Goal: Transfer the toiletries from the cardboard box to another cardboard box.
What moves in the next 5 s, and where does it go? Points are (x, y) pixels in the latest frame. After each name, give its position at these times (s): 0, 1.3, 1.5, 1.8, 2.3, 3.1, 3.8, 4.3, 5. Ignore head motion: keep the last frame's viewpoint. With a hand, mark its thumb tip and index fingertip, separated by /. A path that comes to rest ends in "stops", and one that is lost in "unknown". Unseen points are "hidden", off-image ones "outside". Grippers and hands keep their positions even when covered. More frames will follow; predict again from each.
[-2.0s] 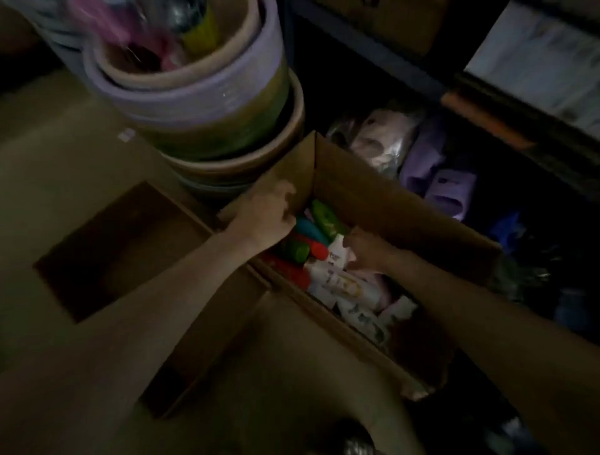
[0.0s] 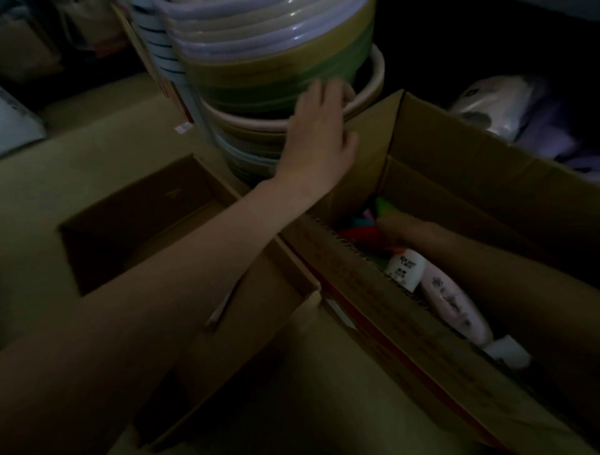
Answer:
white shampoo bottle with dark print: (405, 269) (405, 269) (405, 269) (405, 269) (398, 276) (401, 78) (212, 281) (218, 301) (218, 301)
pale pink bottle: (455, 305) (455, 305) (455, 305) (455, 305) (455, 305) (420, 140) (216, 310) (226, 263) (226, 263)
left hand: (347, 128)/(347, 96) (206, 180)/(206, 161) (308, 119)/(310, 99) (409, 168)/(414, 152) (391, 210)/(391, 194) (421, 124)/(381, 63) (218, 302)/(208, 266) (279, 100)/(267, 62) (364, 253)/(365, 227)
right hand: (365, 226)/(373, 219) (223, 182)/(227, 180) (339, 112)/(336, 128) (451, 206)/(449, 206) (392, 263)/(420, 234) (389, 68)/(426, 7) (191, 274)/(211, 250) (330, 90)/(328, 89) (369, 283)/(383, 262)

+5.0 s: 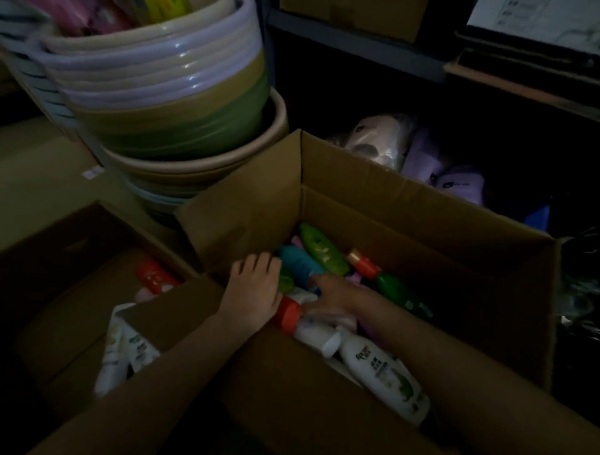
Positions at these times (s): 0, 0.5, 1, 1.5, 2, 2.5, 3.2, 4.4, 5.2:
large red bottle: (286, 314) (287, 321) (250, 218) outside (75, 381) stops
pale blue-white bottle: (317, 335) (313, 333) (312, 258) (28, 314) (154, 381) stops
white shampoo bottle with green print: (382, 375) (382, 375) (382, 375) hidden hidden hidden (367, 372) (276, 251) (22, 270)
green shampoo bottle: (285, 281) (285, 281) (285, 281) (285, 281) (285, 281) (285, 281) (285, 281) (303, 250) (41, 276)
left hand: (285, 281)/(284, 255) (284, 284)/(294, 266) (268, 227)/(261, 181) (41, 320)/outside (83, 253)/(79, 242) (364, 155)/(373, 118) (329, 314)/(334, 278) (291, 250)/(275, 240) (39, 264)/(9, 262)
right hand: (295, 310)/(309, 286) (264, 311)/(276, 296) (275, 229)/(270, 214) (16, 305)/(37, 286) (101, 256)/(104, 249) (371, 208)/(371, 195) (331, 329)/(344, 301) (295, 264)/(305, 261) (51, 264)/(91, 236)

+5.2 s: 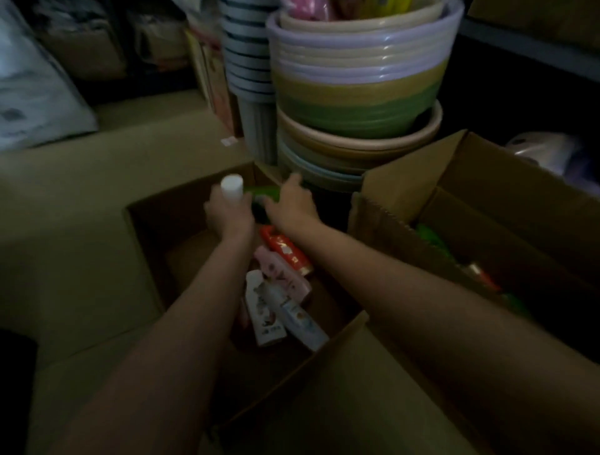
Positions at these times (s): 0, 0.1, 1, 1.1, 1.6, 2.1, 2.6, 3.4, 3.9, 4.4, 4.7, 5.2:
white shampoo bottle with green print: (232, 195) (240, 255) (234, 252) stops
green shampoo bottle: (263, 200) (264, 248) (274, 269) (275, 271) (281, 283) stops
bright pink bottle: (502, 325) (502, 325) (502, 325) (502, 325) (502, 318) (502, 310) (502, 303) (481, 273) (487, 163) (250, 173) (256, 282) (281, 282)
dark green bottle: (530, 323) (530, 323) (530, 323) (530, 323) (530, 323) (530, 323) (530, 323) (514, 243) (500, 169) (287, 173) (292, 302) (296, 348)
left hand: (247, 193)/(223, 187) (247, 237)/(224, 236) (488, 150)/(490, 137) (517, 175)/(517, 159) (449, 272)/(450, 249) (455, 273)/(455, 247) (488, 289)/(465, 255) (485, 274)/(463, 244) (501, 142)/(467, 132) (271, 163)/(240, 150) (270, 258)/(256, 254) (406, 71)/(404, 47)
right hand: (264, 194)/(286, 181) (273, 236)/(295, 227) (488, 202)/(487, 211) (501, 225)/(505, 234) (456, 300)/(463, 275) (457, 304)/(462, 287) (470, 262)/(475, 252) (495, 304)/(492, 287) (488, 125)/(518, 130) (278, 172)/(294, 143) (280, 263)/(282, 254) (431, 57)/(420, 64)

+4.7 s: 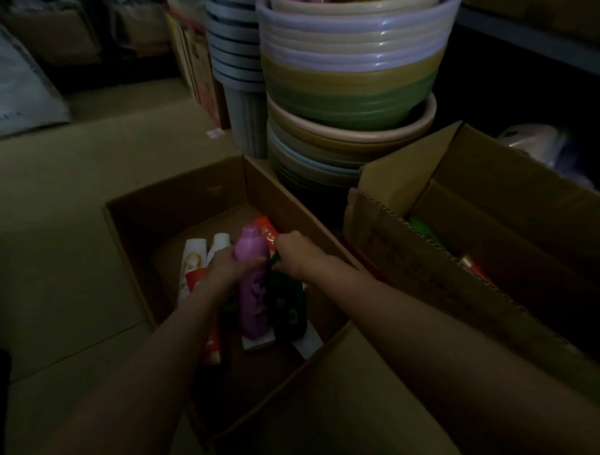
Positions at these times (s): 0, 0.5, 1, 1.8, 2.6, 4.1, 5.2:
bright pink bottle: (251, 281) (278, 281) stops
dark green bottle: (288, 300) (315, 344) stops
white shampoo bottle with green print: (511, 257) (511, 257) (511, 257) hidden (452, 233) (262, 372) (262, 372)
teal blue bottle: (506, 251) (506, 251) (506, 251) (506, 251) (437, 266) (291, 283) (291, 283)
pale pink bottle: (508, 302) (508, 302) (508, 302) (508, 302) (508, 302) hidden (440, 309)
left hand: (264, 256)/(250, 252) (410, 57)/(407, 31) (492, 243)/(497, 218) (415, 249)/(420, 231) (433, 258)/(425, 224) (265, 218)/(250, 208) (440, 258)/(438, 237)
right hand: (276, 261)/(277, 251) (436, 42)/(423, 50) (525, 242)/(519, 245) (403, 279)/(402, 267) (418, 285)/(431, 271) (290, 266)/(287, 247) (435, 309)/(438, 299)

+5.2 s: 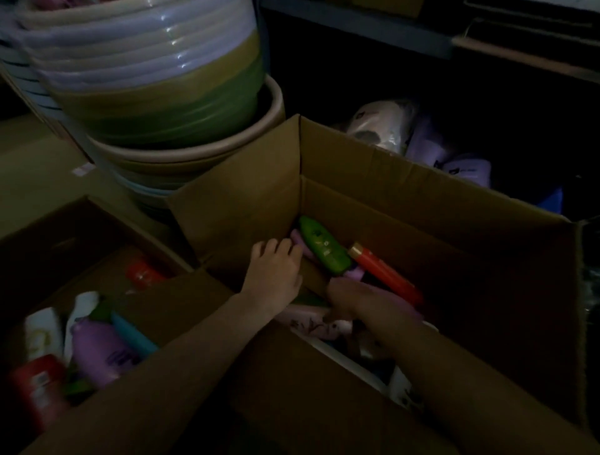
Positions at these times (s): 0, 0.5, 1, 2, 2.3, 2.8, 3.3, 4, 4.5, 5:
pale pink bottle: (314, 322) (332, 254) (299, 238) outside (16, 312) (105, 411) stops
pearly white bottle: (342, 362) (342, 362) (358, 367) outside (102, 312) (204, 328) stops
large green bottle: hidden (299, 312) (299, 312) (299, 312) (299, 312) (299, 312) (299, 312) (299, 312) (287, 300) (299, 255)
left hand: (303, 267)/(302, 243) (332, 287)/(325, 249) (300, 268)/(276, 236) outside (49, 310)/outside (42, 184)/(39, 174) (340, 168)/(340, 136) (302, 260)/(298, 240) (288, 257)/(281, 237) (317, 249)/(290, 226)
right hand: (326, 314)/(332, 299) (330, 257)/(331, 245) (308, 340)/(312, 329) outside (52, 309)/(73, 277) (45, 151)/(62, 144) (352, 180)/(354, 176) (320, 309)/(323, 302) (306, 314)/(316, 316) (320, 266)/(328, 254)

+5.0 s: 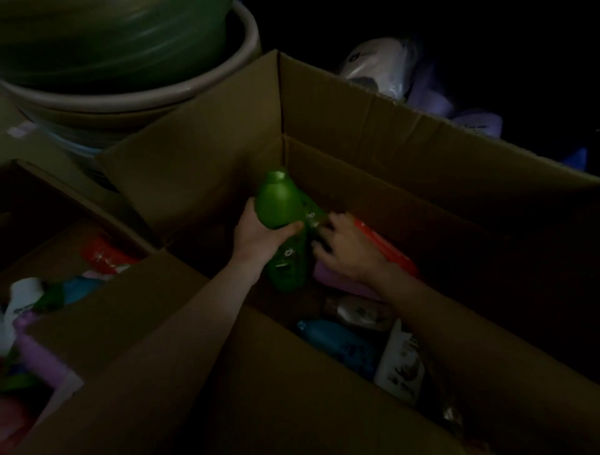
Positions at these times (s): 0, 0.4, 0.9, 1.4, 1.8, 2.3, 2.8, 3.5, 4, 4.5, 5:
large green bottle: (282, 230) (281, 223) (197, 141) outside (6, 338) (23, 322) (38, 308) stops
orange-red bottle with gold cap: (386, 249) (397, 264) (288, 186) outside outside hidden hidden hidden hidden hidden hidden
bright pink bottle: (343, 281) (343, 281) (343, 281) (343, 281) (343, 281) (343, 281) (343, 281) (362, 278) (321, 289) (301, 265) (259, 215)
small clear beige bottle: (361, 312) (361, 312) (361, 312) (361, 312) (361, 312) (361, 312) (361, 312) (361, 312) (361, 312) (337, 287) (302, 250)
lime green bottle: (314, 216) (287, 272) stops
left hand: (303, 222)/(271, 195) (302, 226)/(270, 197) (242, 113)/(176, 95) outside outside (201, 3)/outside (303, 224)/(306, 191) (295, 250)/(280, 224) (289, 277)/(289, 233) (273, 265)/(264, 235) (271, 212)/(236, 167)
right hand: (307, 241)/(316, 226) (338, 256)/(338, 234) (259, 114)/(285, 98) outside outside (242, 59)/(247, 71) (334, 252)/(334, 222) (337, 283)/(347, 252) (288, 282)/(288, 249) (326, 299)/(329, 289) (304, 204)/(323, 191)

